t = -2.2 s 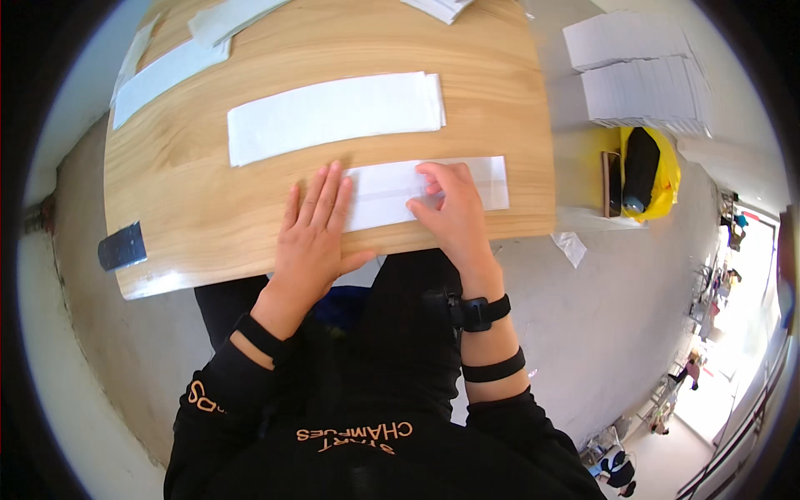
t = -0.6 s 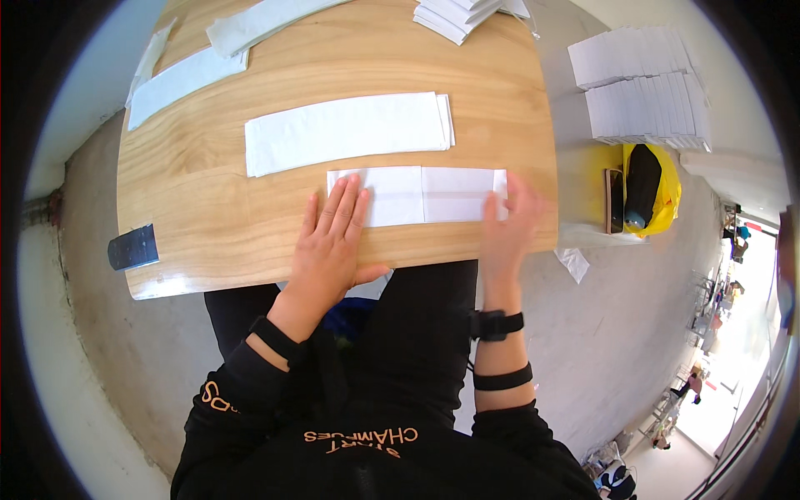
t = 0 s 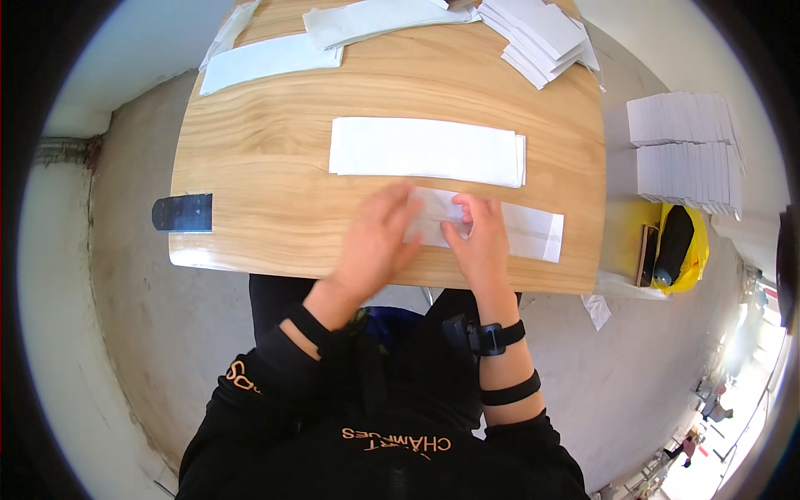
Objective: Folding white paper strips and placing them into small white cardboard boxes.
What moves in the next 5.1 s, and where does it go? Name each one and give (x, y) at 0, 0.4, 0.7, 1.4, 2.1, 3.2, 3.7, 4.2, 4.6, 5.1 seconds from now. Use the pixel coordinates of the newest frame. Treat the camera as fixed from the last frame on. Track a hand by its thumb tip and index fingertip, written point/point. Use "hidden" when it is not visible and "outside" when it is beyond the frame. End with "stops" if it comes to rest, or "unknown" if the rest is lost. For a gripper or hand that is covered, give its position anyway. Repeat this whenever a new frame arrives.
white paper strip: hidden (423, 141) (422, 142) (302, 190) (294, 200) (326, 230) (317, 225) (360, 225) (404, 213) (410, 211)
left hand: (413, 237)/(413, 194) (348, 160)/(346, 155) (341, 154)/(342, 149) (285, 233)/(280, 211) (357, 218)/(356, 214) (331, 233)/(329, 227) (332, 240)/(329, 234) (285, 239)/(284, 231) (329, 217)/(326, 210) (342, 213)/(338, 206)
right hand: (447, 224)/(456, 201) (447, 223)/(458, 200) (445, 222)/(456, 200) (450, 221)/(459, 199) (388, 232)/(395, 216) (417, 248)/(419, 246) (360, 248)/(404, 205) (425, 229)/(433, 223) (486, 221)/(492, 213) (491, 222)/(507, 209)

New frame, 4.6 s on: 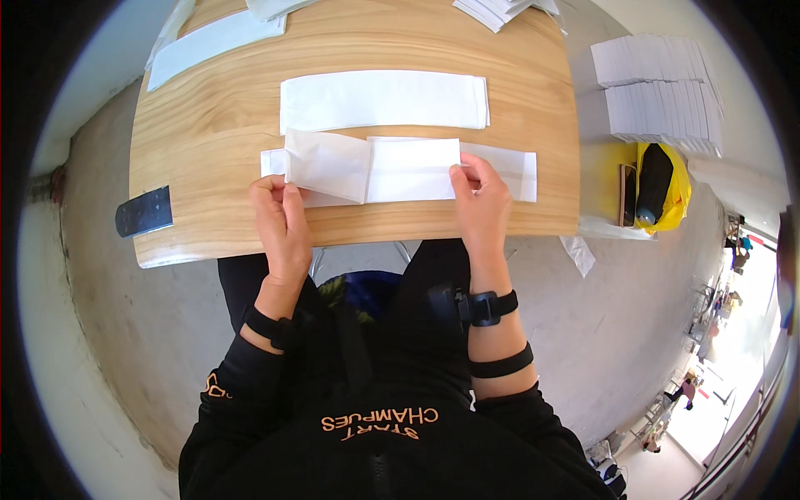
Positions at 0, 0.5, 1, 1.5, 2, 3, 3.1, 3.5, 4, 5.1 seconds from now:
white paper strip: (481, 162) (481, 162) (481, 162) (481, 162) (481, 162) (492, 172) (489, 171) (485, 153) (458, 145) (435, 160)
white paper strip: (365, 170) (370, 168) (371, 169) (341, 168) (345, 170) (335, 168) stops
left hand: (288, 186)/(285, 181) (302, 180)/(297, 173) (301, 181)/(297, 172) (223, 212)/(193, 199) (377, 225)/(345, 161) (411, 246)/(393, 161) (411, 247)/(394, 162) (416, 232)/(395, 154) (406, 202)/(396, 161) (397, 222)/(384, 160)
right hand: (453, 168)/(459, 160) (459, 169)/(474, 155) (455, 171)/(463, 154) (455, 170)/(460, 154) (456, 171)/(460, 155) (521, 186)/(532, 184) (524, 182)/(529, 182) (466, 173)/(473, 168) (398, 185)/(406, 174) (459, 180)/(461, 163)

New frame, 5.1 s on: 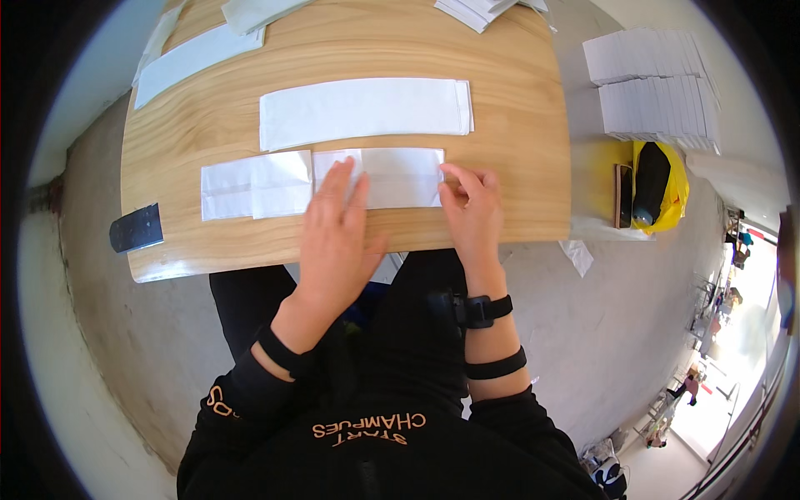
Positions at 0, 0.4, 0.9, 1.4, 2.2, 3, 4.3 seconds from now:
white paper strip: (400, 177) (396, 178) (390, 174) (320, 194) (320, 194) hidden hidden
white paper strip: (316, 180) (316, 180) (316, 180) (316, 180) (324, 176) (417, 162) (414, 178)
left hand: (378, 234)/(361, 172) (403, 241)/(371, 162) (399, 237)/(371, 162) (353, 225)/(328, 171) (256, 208)/(246, 205) (306, 207)/(250, 175) (326, 210)/(323, 205)
right hand: (443, 188)/(445, 170) (439, 186)/(444, 166) (387, 181)/(416, 141) (397, 179)/(422, 139) (341, 209)/(356, 171) (510, 165)/(499, 154) (391, 188)/(387, 170)

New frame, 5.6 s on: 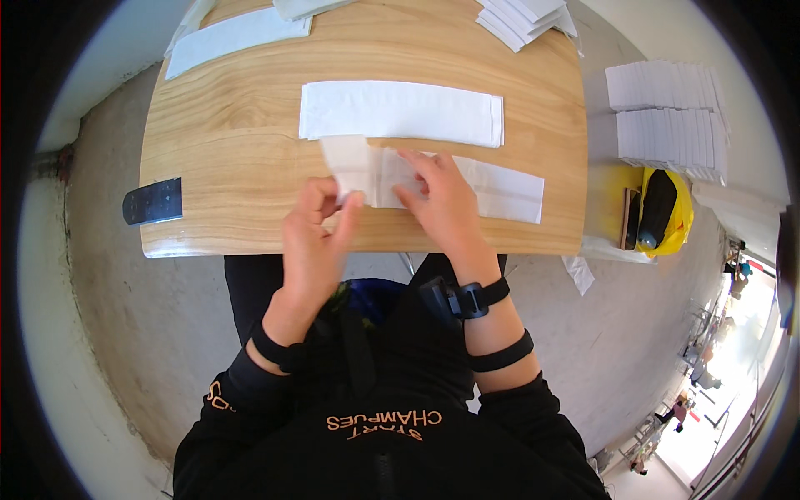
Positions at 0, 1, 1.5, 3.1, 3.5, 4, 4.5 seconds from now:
white paper strip: (438, 181) (454, 184) (461, 184) (473, 178) stops
stack of white paper strips: (402, 110) (402, 110) (402, 110) (402, 110) (402, 110) (403, 110) (305, 116)
left hand: (353, 196)/(345, 191) (403, 232)/(406, 192) (408, 232)/(397, 170) (421, 234)/(402, 160) (404, 209)/(397, 153) (322, 138)/(327, 123) (230, 152)/(230, 147)
right hand: (401, 189)/(406, 154) (462, 183)/(477, 163) (473, 188)/(484, 169) (482, 217)/(486, 202) (444, 193)/(449, 174) (462, 230)/(469, 212) (467, 256)/(474, 238)

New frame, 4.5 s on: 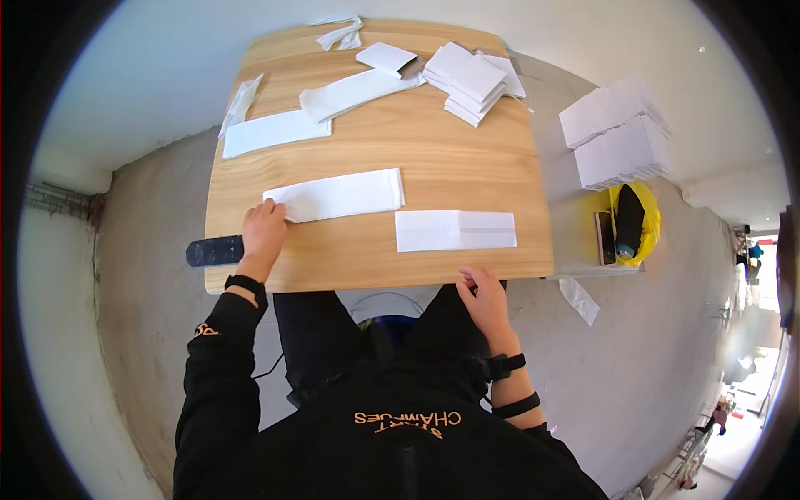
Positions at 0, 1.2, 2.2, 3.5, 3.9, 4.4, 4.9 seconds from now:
stack of white paper strips: (334, 195) (303, 235) (285, 219) stops
white paper strip: hidden hidden hidden (285, 217) (304, 235) (329, 243) (332, 265)
left hand: (279, 220)/(279, 216) (347, 250)/(345, 245) (324, 219)/(320, 212) (317, 213)/(313, 213) (350, 249)/(348, 245) (363, 255)/(360, 253) (346, 255)/(343, 253)
right hand: (458, 285)/(462, 271) (410, 284)/(409, 271) (399, 282)/(398, 271) (398, 285)/(397, 274) (371, 263)/(373, 254) (387, 259)/(388, 255) (386, 259)/(385, 258)

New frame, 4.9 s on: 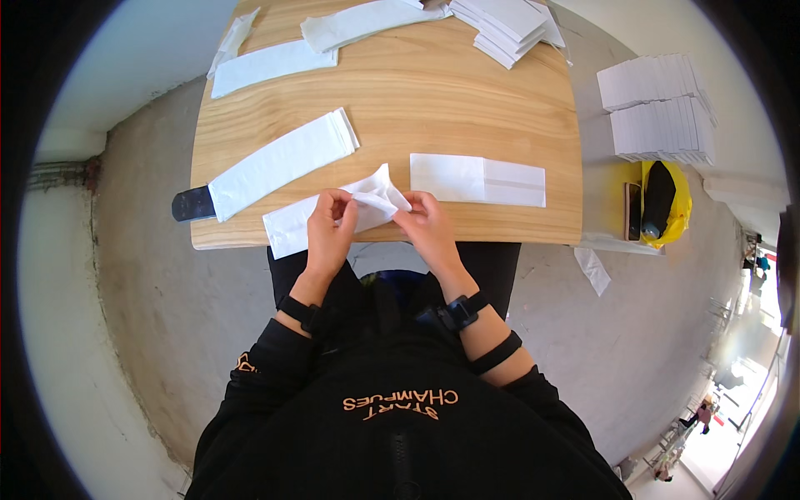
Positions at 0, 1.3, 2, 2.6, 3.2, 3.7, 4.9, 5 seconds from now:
white paper strip: (335, 212) (337, 221) (351, 215) (348, 213) (343, 216) (343, 215) (332, 164) (333, 168)
left hand: (352, 201)/(349, 199) (380, 206)/(372, 203) (344, 267)/(328, 206) (353, 237)/(349, 201) (398, 219)/(392, 208) (377, 207)/(373, 202) (179, 193)/(184, 183) (188, 201)/(193, 192)
right hand: (398, 209)/(398, 207) (397, 210)/(411, 183) (419, 208)/(429, 186) (410, 224)/(424, 196) (406, 220)/(409, 199) (410, 210)/(410, 214) (478, 185)/(484, 180) (478, 186)/(487, 178)

